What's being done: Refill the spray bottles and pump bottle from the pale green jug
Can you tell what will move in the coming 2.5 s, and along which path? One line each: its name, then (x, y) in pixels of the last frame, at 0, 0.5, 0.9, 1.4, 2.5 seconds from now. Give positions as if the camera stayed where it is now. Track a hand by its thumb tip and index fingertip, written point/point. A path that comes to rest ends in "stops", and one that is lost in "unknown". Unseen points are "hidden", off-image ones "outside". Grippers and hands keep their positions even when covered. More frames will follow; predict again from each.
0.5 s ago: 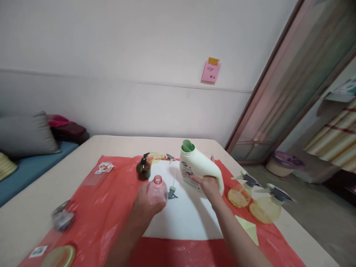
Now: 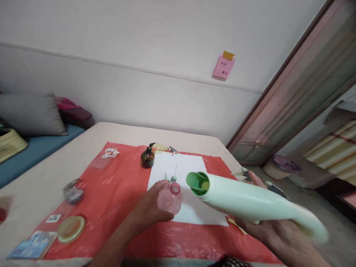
pink translucent spray bottle: (169, 198) (181, 209) (181, 212) stops
pale green jug: (225, 180) (292, 231) (292, 231) (288, 230) (284, 226)
left hand: (171, 215)/(173, 186) (177, 228)/(181, 193) (179, 233)/(180, 191) (179, 232)/(181, 198) (178, 234)/(180, 197)

